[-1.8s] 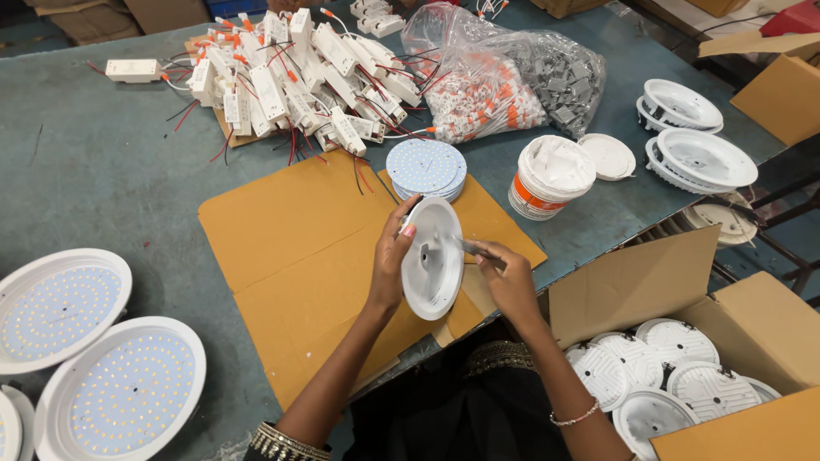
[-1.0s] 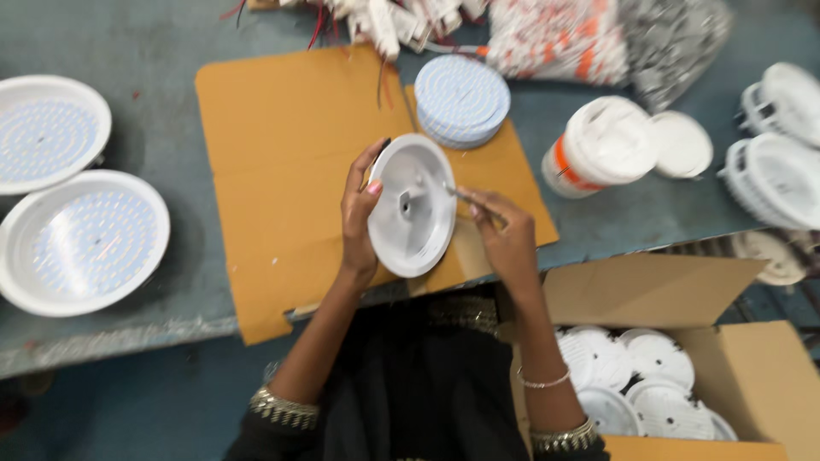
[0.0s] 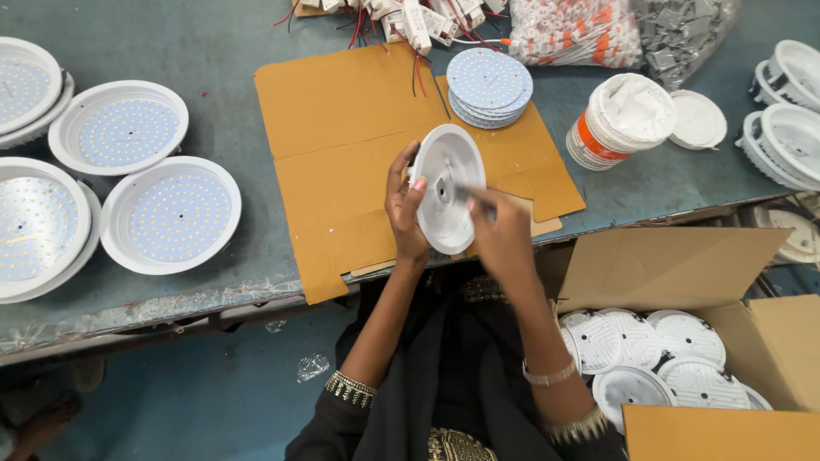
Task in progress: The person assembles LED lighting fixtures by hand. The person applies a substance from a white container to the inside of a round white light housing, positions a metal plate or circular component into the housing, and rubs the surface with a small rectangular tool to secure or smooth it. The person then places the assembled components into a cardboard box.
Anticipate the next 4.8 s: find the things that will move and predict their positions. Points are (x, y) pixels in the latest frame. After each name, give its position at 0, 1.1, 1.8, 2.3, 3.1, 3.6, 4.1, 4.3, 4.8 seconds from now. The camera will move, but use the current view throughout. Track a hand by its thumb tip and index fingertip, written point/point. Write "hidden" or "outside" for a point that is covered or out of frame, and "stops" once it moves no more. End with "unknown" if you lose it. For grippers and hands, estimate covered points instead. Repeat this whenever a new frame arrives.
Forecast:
small rectangular metal scraper: (471, 197) (456, 193) (424, 207) (423, 209) (452, 216) (451, 218) (445, 212) (474, 210) (443, 214)
left hand: (422, 185)/(415, 147) (395, 187)/(398, 148) (399, 162)/(411, 134) (395, 147)/(413, 122) (398, 155)/(409, 129) (410, 160)/(418, 135) (407, 161)/(415, 135) (409, 164)/(414, 138) (409, 172)/(416, 143)
right hand: (469, 203)/(471, 189) (462, 198)/(462, 186) (439, 219)/(423, 197) (437, 225)/(420, 201) (467, 231)/(454, 208) (462, 237)/(454, 215) (455, 231)/(446, 209) (476, 222)/(470, 201) (436, 218)/(440, 203)

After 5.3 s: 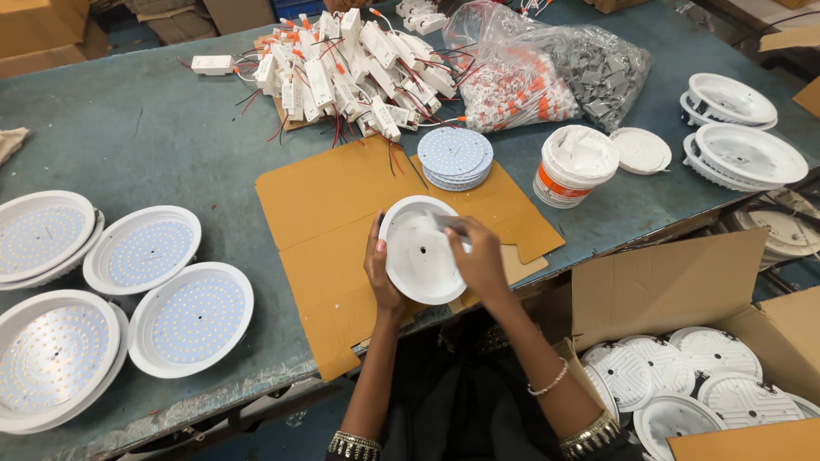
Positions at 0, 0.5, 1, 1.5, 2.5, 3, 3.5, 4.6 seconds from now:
small rectangular metal scraper: (450, 225) (420, 267) (401, 267) (511, 243) (555, 249) (515, 231) (513, 219) (521, 224)
round LED plate with metal back: (455, 151) (455, 151) (455, 151) (455, 151) (455, 151) (455, 151) (455, 151) (342, 172)
left hand: (380, 243)/(383, 212) (382, 247)/(384, 214) (376, 245)/(382, 215) (360, 236)/(367, 219) (352, 246)/(357, 236) (361, 255)/(359, 248) (440, 161)/(407, 132) (295, 176)/(333, 143)
right hand: (447, 229)/(446, 221) (436, 284)/(420, 265) (422, 296)/(404, 272) (519, 251)/(515, 241) (571, 260)/(563, 253) (528, 236)/(527, 227) (520, 220)/(513, 218) (524, 224)/(517, 222)

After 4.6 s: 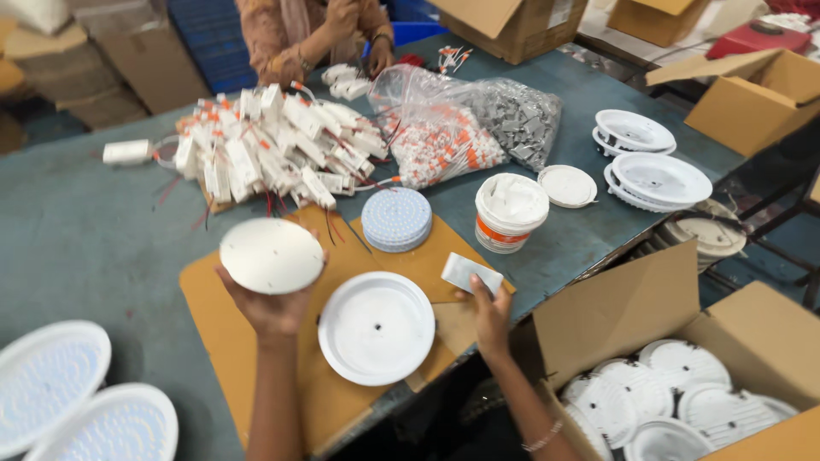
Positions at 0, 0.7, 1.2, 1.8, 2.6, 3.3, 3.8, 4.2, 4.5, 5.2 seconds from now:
small rectangular metal scraper: (471, 275) (526, 202) (534, 180) (519, 198) (535, 173) (456, 257) stops
round LED plate with metal back: (272, 256) (291, 252) (294, 253) (293, 254) (297, 254) (292, 254) (307, 257) stops
left hand: (215, 271)/(260, 226) (231, 268)/(285, 220) (238, 268)/(292, 222) (236, 267)/(289, 223) (239, 266)/(288, 224) (234, 266)/(288, 220) (248, 259)/(309, 229) (242, 260)/(306, 222) (241, 260)/(303, 223) (249, 271)/(310, 225)
right hand: (474, 275)/(467, 273) (525, 206)/(518, 186) (531, 188)/(527, 178) (517, 204)/(509, 183) (535, 173)/(540, 160) (463, 261)/(466, 253) (463, 265)/(465, 256) (465, 261)/(468, 253) (463, 261)/(467, 252) (464, 264)/(461, 246)

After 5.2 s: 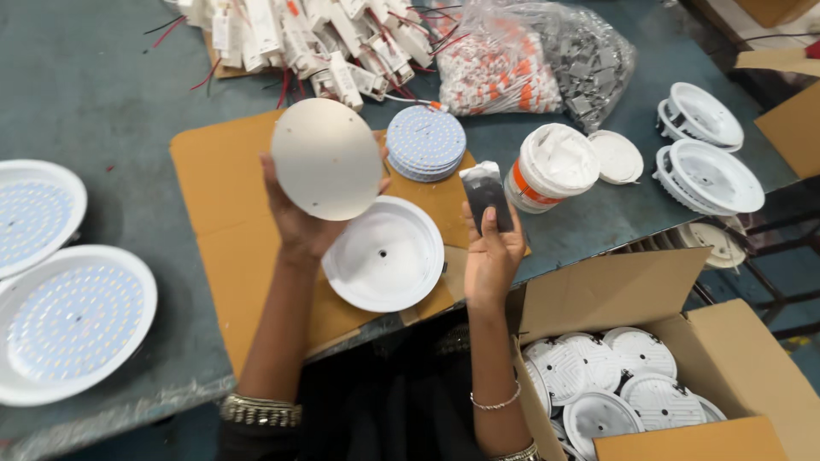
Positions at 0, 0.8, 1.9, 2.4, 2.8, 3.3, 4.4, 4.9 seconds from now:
small rectangular metal scraper: (486, 197) (438, 224) (363, 239) (370, 236) (447, 221) (446, 215) (446, 245) (442, 294)
round LED plate with metal back: (327, 159) (384, 214) (354, 220) (361, 220) (371, 230) (398, 240) (406, 264) (406, 262)
left hand: (259, 158)/(335, 123) (329, 214)/(381, 187) (324, 240)/(380, 208) (317, 232)/(365, 195) (324, 233)/(374, 198) (367, 246)/(398, 204) (402, 276)/(400, 213) (385, 252)/(411, 229)
right hand: (490, 213)/(491, 192) (447, 247)/(446, 201) (399, 289)/(375, 252) (403, 281)/(382, 242) (452, 230)/(445, 204) (444, 223)/(438, 199) (433, 249)/(431, 239) (429, 295)/(426, 267)

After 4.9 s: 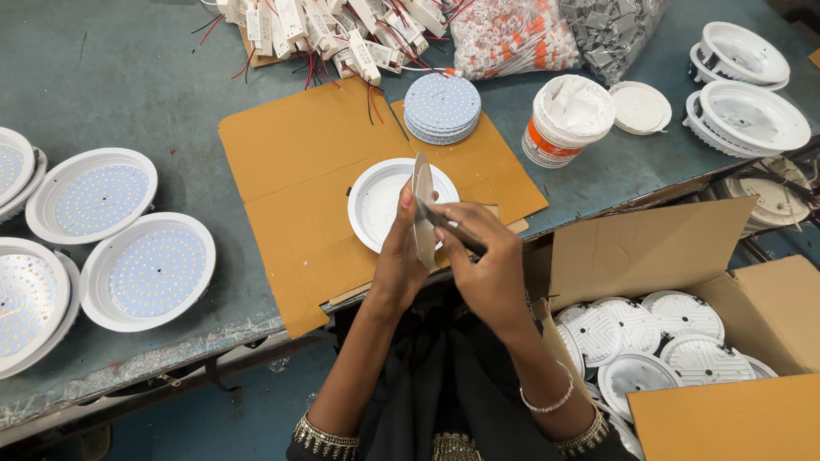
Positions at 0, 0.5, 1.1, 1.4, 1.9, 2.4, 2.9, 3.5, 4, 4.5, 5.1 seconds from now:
round white light housing: (384, 202) (384, 202) (384, 202) (384, 202) (384, 202) (384, 202) (384, 202) (384, 202) (400, 216) (404, 211) (291, 189)
small rectangular metal scraper: (452, 230) (447, 208) (445, 233) (461, 227) (444, 253) (499, 173) (500, 167) stops
round LED plate with metal back: (423, 211) (420, 216) (410, 209) (411, 205) (414, 204) (357, 189) (351, 175) (410, 210) (411, 207) (410, 208) (297, 188)
left hand: (401, 199)/(428, 184) (373, 192)/(433, 190) (362, 194)/(423, 180) (386, 217)/(404, 170) (434, 256)/(400, 165) (306, 194)/(354, 154) (303, 173)/(355, 144) (430, 231)/(417, 193) (414, 228)/(402, 199) (401, 218)/(338, 186) (260, 202)/(233, 187)
right hand: (440, 232)/(436, 207) (471, 216)/(459, 197) (466, 247)/(456, 227) (450, 232)/(455, 222) (436, 257)/(439, 240) (493, 177)/(494, 172) (499, 167)/(497, 173) (503, 168)/(500, 166) stops

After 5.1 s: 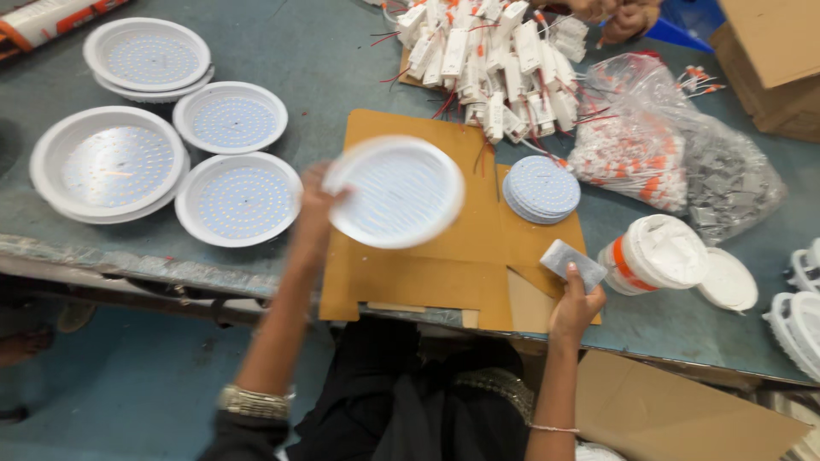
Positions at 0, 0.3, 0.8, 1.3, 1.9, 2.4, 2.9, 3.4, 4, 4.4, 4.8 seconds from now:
round white light housing: (393, 192) (226, 72) (257, 105) (257, 105) hidden hidden hidden hidden hidden hidden hidden
small rectangular metal scraper: (573, 265) (565, 269) (566, 271) (568, 272) (564, 272) (570, 292) (534, 258) (504, 244) (496, 235) stops
round LED plate with metal back: (395, 193) (227, 77) (256, 107) (256, 107) hidden hidden hidden hidden hidden hidden hidden
left hand: (353, 188)/(336, 165) (206, 89)/(171, 47) unknown
right hand: (574, 268)/(573, 264) (566, 271)/(565, 271) (567, 272)/(563, 271) (570, 273)/(568, 272) (566, 279)/(565, 276) (578, 300)/(562, 288) (620, 389)/(610, 360) (678, 407)/(667, 398) (707, 295)/(676, 281) (734, 323)/(668, 426) (725, 305)/(652, 395)

